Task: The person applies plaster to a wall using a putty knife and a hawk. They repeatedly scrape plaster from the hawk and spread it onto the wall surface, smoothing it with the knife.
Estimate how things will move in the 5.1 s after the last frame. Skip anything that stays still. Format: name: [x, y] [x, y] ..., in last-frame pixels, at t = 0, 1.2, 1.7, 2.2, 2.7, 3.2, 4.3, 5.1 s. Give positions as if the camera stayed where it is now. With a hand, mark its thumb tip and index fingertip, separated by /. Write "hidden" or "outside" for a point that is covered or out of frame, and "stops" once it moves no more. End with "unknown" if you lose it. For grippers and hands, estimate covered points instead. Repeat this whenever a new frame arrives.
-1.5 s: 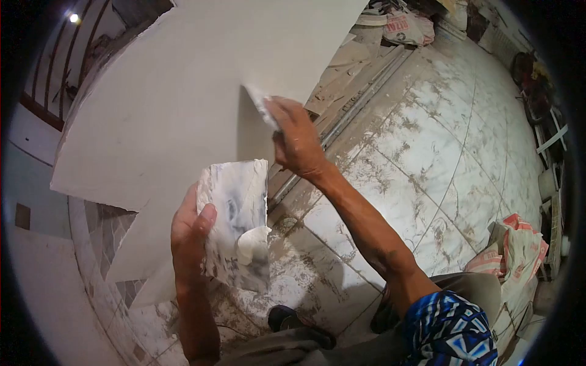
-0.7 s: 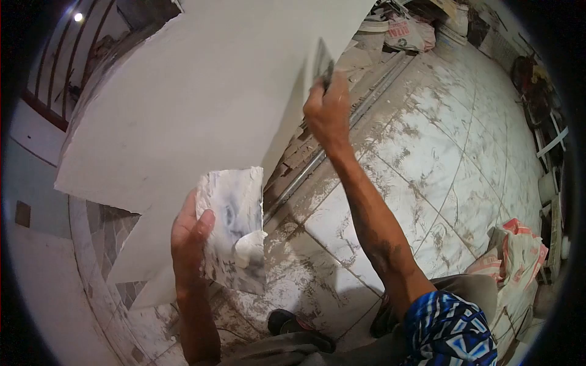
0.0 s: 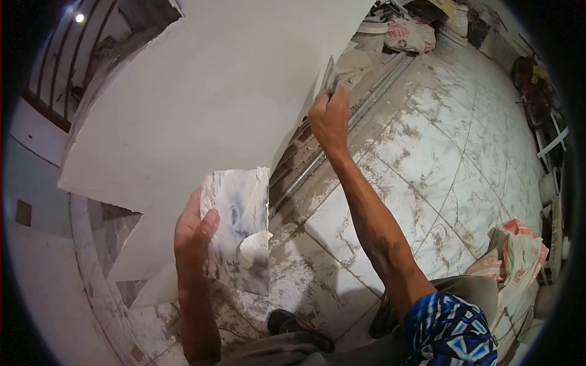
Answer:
plaster-covered rectangular metal hawk plate: [238, 229] [234, 231] [231, 217] [205, 179] [200, 202] [201, 211] [216, 230] [218, 226]
wide metal putty knife with black grip: [330, 79] [322, 21] [321, 39] [232, 209] [279, 180] [244, 216] [330, 16] [343, 45]
left hand: [214, 212]/[218, 184] [209, 215]/[213, 185] [204, 200]/[204, 182] [181, 188]/[208, 170] [168, 185]/[178, 163] [177, 193]/[185, 171] [192, 215]/[196, 188] [193, 210]/[196, 185]
right hand: [321, 97]/[326, 85] [327, 34]/[326, 20] [336, 45]/[324, 41] [249, 224]/[219, 205] [293, 196]/[263, 179] [269, 243]/[239, 236] [325, 30]/[325, 26] [341, 51]/[344, 44]

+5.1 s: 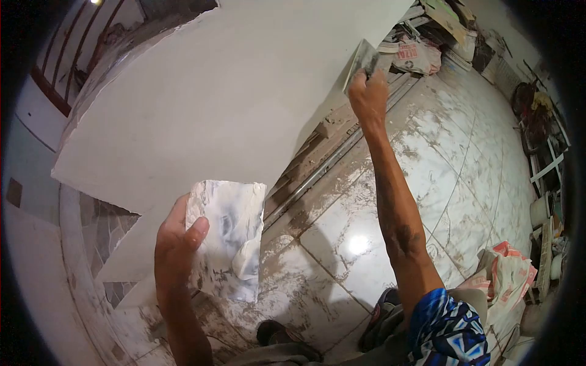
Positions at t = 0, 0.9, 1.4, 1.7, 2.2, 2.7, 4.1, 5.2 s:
plaster-covered rectangular metal hawk plate: [226, 239] [229, 244] [234, 238] [232, 244] [241, 241] [238, 241] [245, 250] [240, 247]
wide metal putty knife with black grip: [363, 64] [365, 48] [288, 99] [379, 62] [337, 79] [332, 65] [379, 50] [367, 40]
left hand: [202, 220]/[204, 192] [204, 225]/[205, 192] [210, 218]/[213, 187] [209, 223]/[207, 193] [217, 222]/[220, 190] [213, 221]/[217, 189] [221, 233]/[221, 194] [216, 228]/[219, 195]
right hand: [361, 70]/[364, 64] [364, 59]/[365, 51] [299, 124]/[297, 93] [366, 74]/[368, 64] [342, 92]/[340, 71] [337, 83]/[339, 58] [369, 60]/[374, 52] [356, 57]/[364, 39]

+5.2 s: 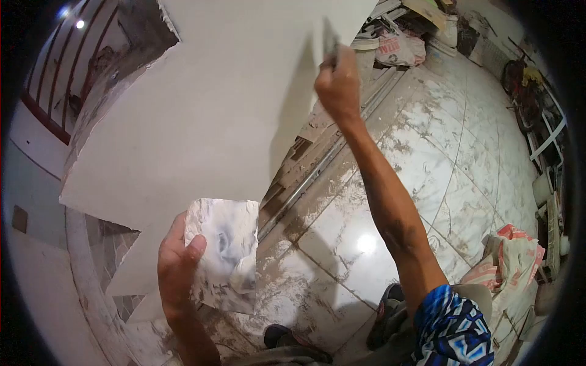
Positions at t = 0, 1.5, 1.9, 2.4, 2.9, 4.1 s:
wide metal putty knife with black grip: [330, 44] [264, 132] [336, 76] [269, 111] [327, 55] [324, 101]
left hand: [200, 239]/[204, 210] [194, 231]/[195, 205] [193, 239]/[195, 211] [193, 237]/[197, 210] [193, 245]/[194, 213] [191, 237]/[193, 208]
right hand: [322, 63]/[327, 43] [279, 148]/[268, 124] [332, 89]/[334, 83] [282, 132]/[275, 106] [322, 69]/[326, 63] [334, 107]/[327, 100]

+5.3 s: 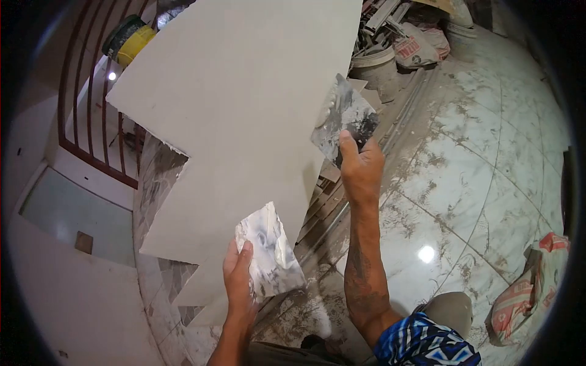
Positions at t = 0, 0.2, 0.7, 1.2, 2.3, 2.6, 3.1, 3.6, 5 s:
plaster-covered rectangular metal hawk plate: [270, 253] [275, 256] [280, 251] [307, 228] [269, 250] [273, 256] [269, 257] stops
wide metal putty knife with black grip: [344, 121] [347, 121] [332, 103] [308, 57] [277, 82] [302, 56] [239, 54] [284, 72] [263, 38]
left hand: [248, 243]/[251, 229] [256, 247]/[259, 235] [261, 240]/[267, 229] [291, 217]/[299, 211] [256, 238]/[262, 228] [262, 243]/[269, 232] [257, 243]/[264, 233] [257, 241]/[264, 230] [255, 240]/[262, 228]
right hand: [344, 131]/[340, 138] [345, 130]/[342, 132] [331, 121]/[330, 105] [313, 67]/[312, 71] [283, 110]/[280, 88] [308, 74]/[304, 57] [256, 79]/[239, 47] [279, 100]/[277, 77] [266, 60]/[260, 38]

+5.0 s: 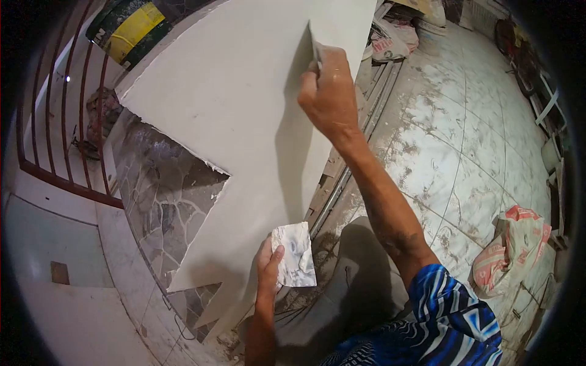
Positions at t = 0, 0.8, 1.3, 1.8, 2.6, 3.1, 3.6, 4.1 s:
wide metal putty knife with black grip: [315, 49] [284, 61] [229, 55] [252, 117] [289, 75] [241, 69] [241, 73] [223, 37]
right hand: [314, 73]/[313, 49] [287, 89]/[285, 58] [268, 58]/[225, 41] [275, 130]/[246, 118] [289, 92]/[276, 54] [278, 89]/[255, 56] [274, 95]/[248, 63] [259, 75]/[234, 39]

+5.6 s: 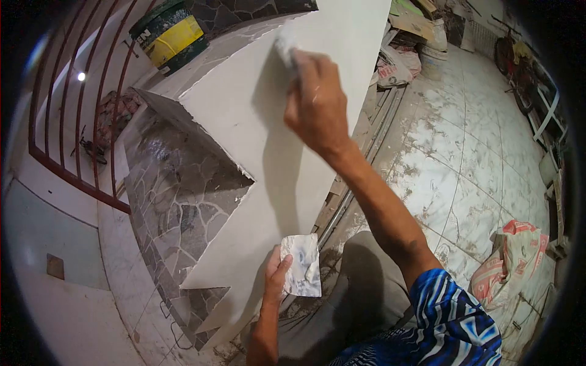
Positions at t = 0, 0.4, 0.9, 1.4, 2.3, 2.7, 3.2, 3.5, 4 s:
wide metal putty knife with black grip: [287, 53] [270, 134] [321, 75] [344, 90] [350, 89] [324, 77] [348, 75] [344, 90] [327, 88]
right hand: [301, 83]/[296, 52] [295, 153]/[277, 124] [323, 95]/[322, 71] [346, 119]/[346, 96] [350, 113]/[349, 87] [331, 102]/[331, 73] [341, 91]/[342, 80] [348, 104]/[348, 92] [342, 107]/[340, 86]

